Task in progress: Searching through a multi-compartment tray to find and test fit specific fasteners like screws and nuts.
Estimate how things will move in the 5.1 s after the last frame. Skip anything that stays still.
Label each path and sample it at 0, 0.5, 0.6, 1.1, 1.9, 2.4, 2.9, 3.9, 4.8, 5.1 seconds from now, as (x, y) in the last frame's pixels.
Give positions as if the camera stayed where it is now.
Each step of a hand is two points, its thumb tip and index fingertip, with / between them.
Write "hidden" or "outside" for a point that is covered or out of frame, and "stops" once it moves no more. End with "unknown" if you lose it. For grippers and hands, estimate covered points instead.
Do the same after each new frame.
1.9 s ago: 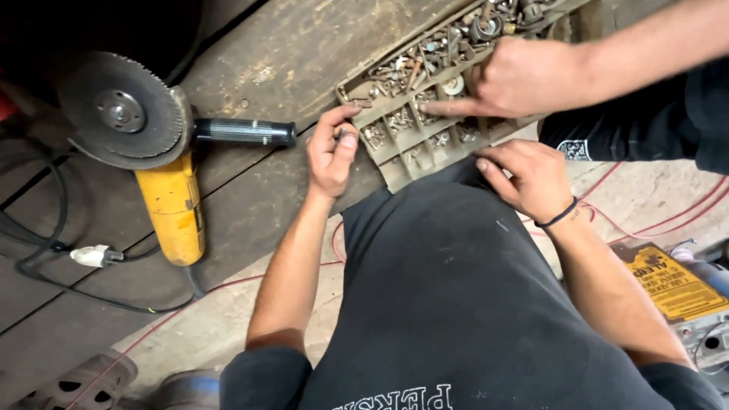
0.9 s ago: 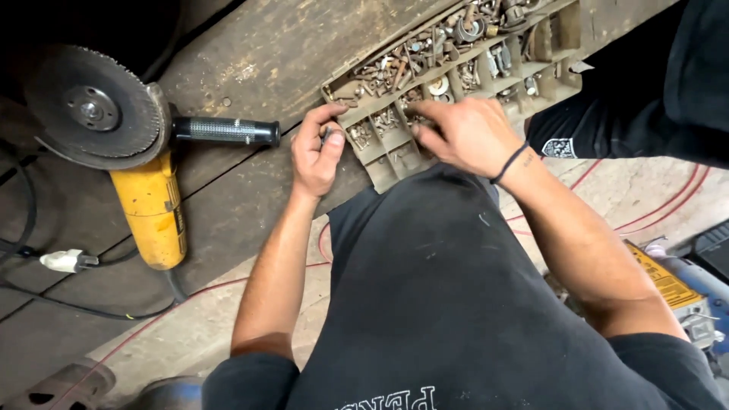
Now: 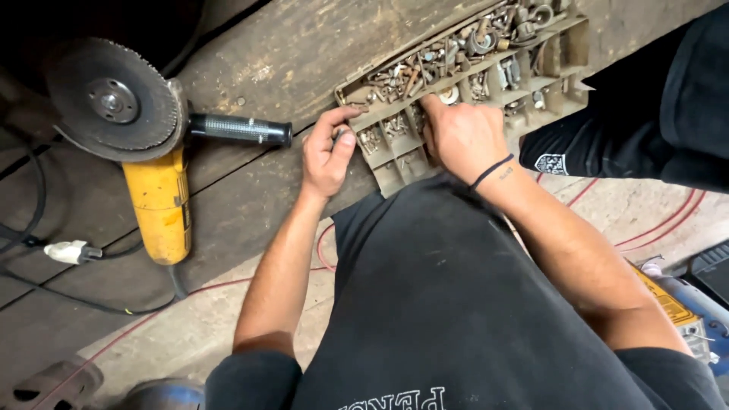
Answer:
dark metal bolt: (337, 134) (336, 133) (336, 135) (374, 153) (489, 200) (479, 191) (481, 198) (487, 206) (491, 204) (496, 219)
small metal nut: hidden hidden hidden (467, 156) (499, 196) (491, 188) (489, 195) (495, 205) (499, 204) (504, 203)
left hand: (349, 132)/(356, 110) (349, 129)/(358, 108) (349, 129)/(358, 108) (369, 164)/(392, 138) (481, 203)/(495, 187) (474, 198)/(483, 184) (475, 201)/(476, 194) (472, 205)/(478, 209) (487, 206)/(493, 195) (493, 215)/(479, 219)
right hand: (427, 128)/(431, 111) (428, 133)/(434, 110) (424, 133)/(432, 111) (465, 169)/(473, 157) (498, 205)/(508, 195) (492, 197)/(501, 179) (486, 203)/(494, 189) (488, 224)/(494, 204) (491, 216)/(497, 202) (498, 230)/(507, 211)

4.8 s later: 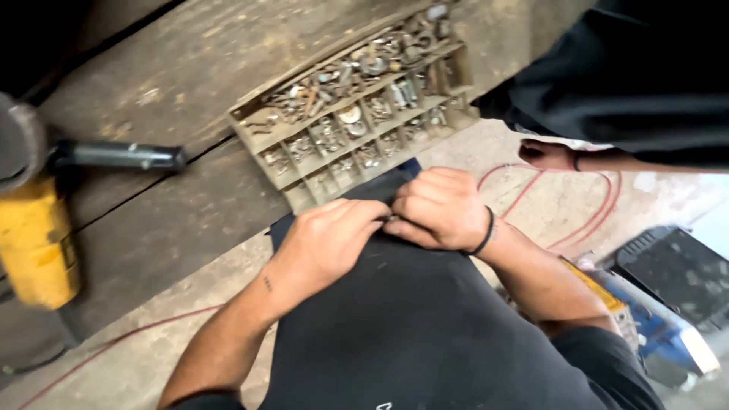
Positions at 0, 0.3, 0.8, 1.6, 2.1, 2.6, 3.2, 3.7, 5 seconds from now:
dark metal bolt: (385, 219) (392, 232) (393, 217) hidden hidden (385, 214) (373, 237) (385, 233) (392, 226)
small metal nut: (393, 218) (398, 217) (405, 216) hidden hidden (394, 233) (386, 242) hidden hidden
left hand: (380, 221)/(387, 210) (385, 230)/(378, 234) (394, 228)/(371, 223) (393, 230)/(371, 229) (392, 234)/(371, 234) (380, 212)/(383, 212) (365, 218)/(379, 231) (382, 250)/(380, 230) (379, 225)/(379, 229)
right hand: (384, 230)/(393, 217) (394, 244)/(404, 225) (395, 222)/(400, 216) (410, 214)/(412, 224) (407, 226)/(412, 230) (386, 241)/(404, 228) (371, 254)/(392, 239) (401, 233)/(403, 226) (409, 232)/(407, 221)

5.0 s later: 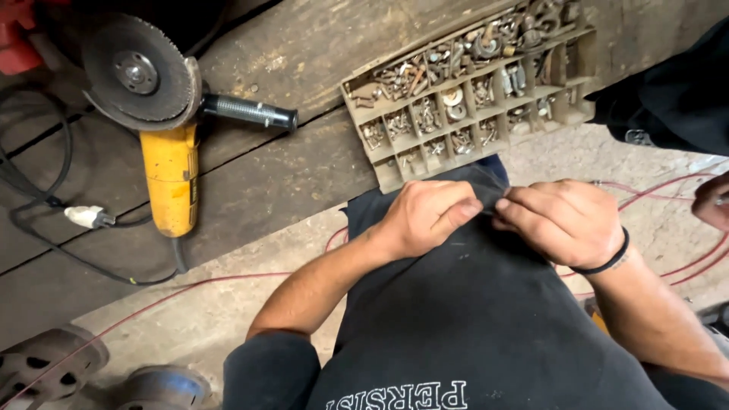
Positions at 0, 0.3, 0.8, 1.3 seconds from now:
left hand: (474, 206)/(469, 212) (496, 219)/(468, 213) (486, 222)/(466, 216) (485, 215)/(468, 210)
right hand: (504, 218)/(504, 207) (511, 198)/(514, 237) (502, 219)/(503, 223) (507, 215)/(499, 216)

